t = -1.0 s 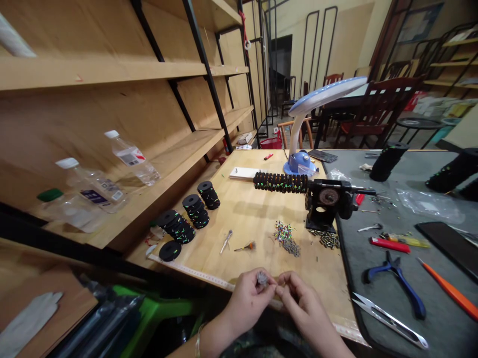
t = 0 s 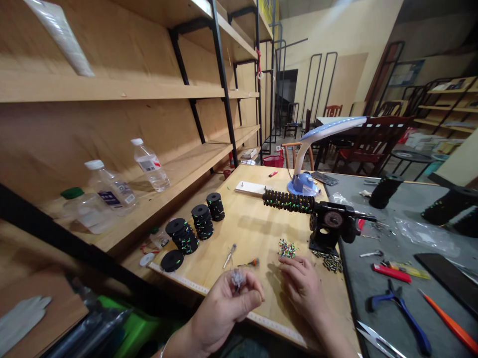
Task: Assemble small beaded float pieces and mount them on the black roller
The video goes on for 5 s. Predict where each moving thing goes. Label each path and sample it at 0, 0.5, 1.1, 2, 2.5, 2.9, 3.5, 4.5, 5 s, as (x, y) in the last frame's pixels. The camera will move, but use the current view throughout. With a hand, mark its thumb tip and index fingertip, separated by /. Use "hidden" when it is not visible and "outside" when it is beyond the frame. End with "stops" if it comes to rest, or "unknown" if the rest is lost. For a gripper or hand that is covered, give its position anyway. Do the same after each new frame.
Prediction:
gray tufted bundle of wire-threaded float pieces: (237, 279) (258, 274) (271, 270) (269, 273) stops
silver thread snips: (384, 344) (384, 344) (384, 344) (379, 343) (352, 345) outside outside outside (333, 319)
left hand: (264, 291)/(258, 297) (280, 283)/(274, 288) (274, 287)/(278, 280) (303, 321)/(297, 323) (301, 332)/(299, 337) (292, 346)/outside (289, 349)/outside (290, 351)/outside (292, 340)/(290, 345)
right hand: (288, 274)/(278, 270) (284, 303)/(278, 303) (308, 299)/(302, 300) (382, 357)/(375, 342) (352, 353)/outside outside outside outside (329, 331)/(328, 309)

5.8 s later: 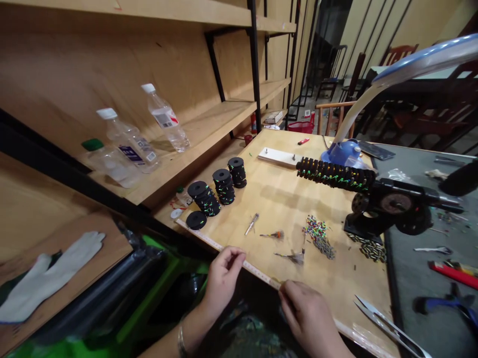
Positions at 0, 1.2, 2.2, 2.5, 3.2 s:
left hand: (245, 254)/(245, 259) (257, 311)/(266, 293) (258, 307)/(263, 279) (261, 302)/(265, 280) (257, 296)/(263, 279)
right hand: (284, 291)/(284, 305) (272, 280)/(269, 287) (273, 279)/(269, 285) (276, 282)/(275, 292) (309, 290)/(307, 309)

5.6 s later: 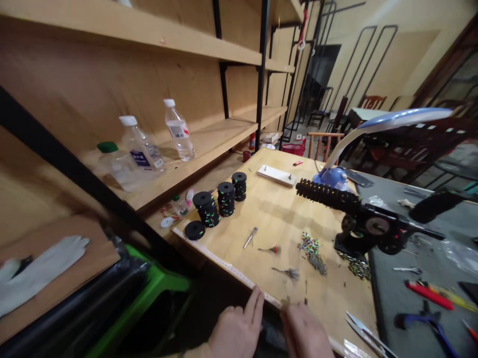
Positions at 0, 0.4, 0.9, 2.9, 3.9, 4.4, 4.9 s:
left hand: (253, 323)/(260, 295) (259, 336)/(260, 294) (248, 335)/(259, 296) (251, 336)/(260, 295) (239, 328)/(258, 291) (238, 338)/(257, 292) (238, 339)/(256, 291)
right hand: (285, 318)/(282, 329) (294, 314)/(294, 325) (301, 311)/(302, 327) unknown

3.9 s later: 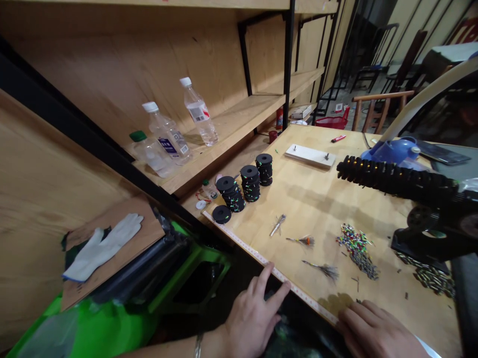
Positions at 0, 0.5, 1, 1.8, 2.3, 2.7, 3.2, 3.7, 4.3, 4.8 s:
thin clear fishing line with small fittings: hidden hidden hidden hidden hidden (335, 318) (322, 308) hidden hidden hidden
left hand: (268, 313)/(287, 283) (267, 321)/(286, 283) (267, 322)/(285, 281) (269, 311)/(284, 283) (332, 338)/(344, 326) (325, 316)/(328, 328) (312, 301)/(307, 306) (311, 298)/(305, 303) (310, 291)/(302, 296) (311, 291)/(305, 296)

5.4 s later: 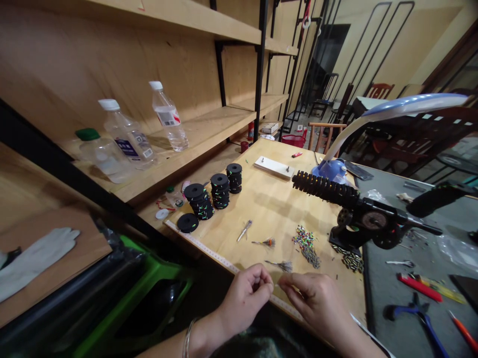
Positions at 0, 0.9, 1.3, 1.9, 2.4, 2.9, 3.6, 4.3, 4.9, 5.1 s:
thin clear fishing line with small fittings: hidden (274, 281) (282, 281) (297, 286) (289, 283) (297, 277) (299, 275) (298, 273) stops
left hand: (273, 285)/(269, 290) (271, 280)/(264, 284) (270, 280)/(266, 285) (295, 287)/(296, 293) (286, 293)/(281, 290) (282, 300)/(281, 295) (296, 281)/(287, 286) (299, 272)/(292, 280) (297, 275)/(290, 282) (292, 274)/(286, 283)
right hand: (284, 283)/(279, 289) (304, 288)/(298, 291) (301, 283)/(293, 283) (300, 286)/(286, 270) (300, 273)/(301, 286) (308, 273)/(299, 275) (308, 268)/(308, 282) stops

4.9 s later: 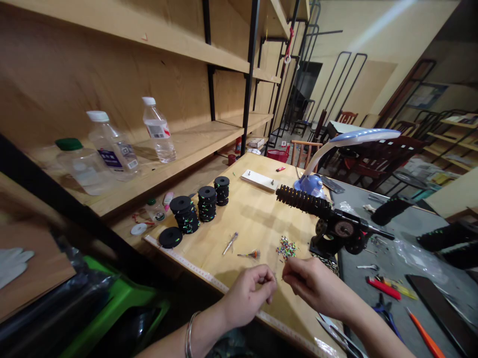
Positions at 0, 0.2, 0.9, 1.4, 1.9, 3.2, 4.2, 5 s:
thin clear fishing line with small fittings: (279, 279) (279, 280) (282, 277) (280, 278) (283, 276) (282, 272) stops
left hand: (279, 283)/(273, 290) (275, 282)/(270, 291) (283, 279)/(281, 288) (273, 280)/(269, 292) (281, 276)/(279, 286) (285, 272)/(281, 281) (283, 274)/(281, 280) (284, 269)/(280, 278)

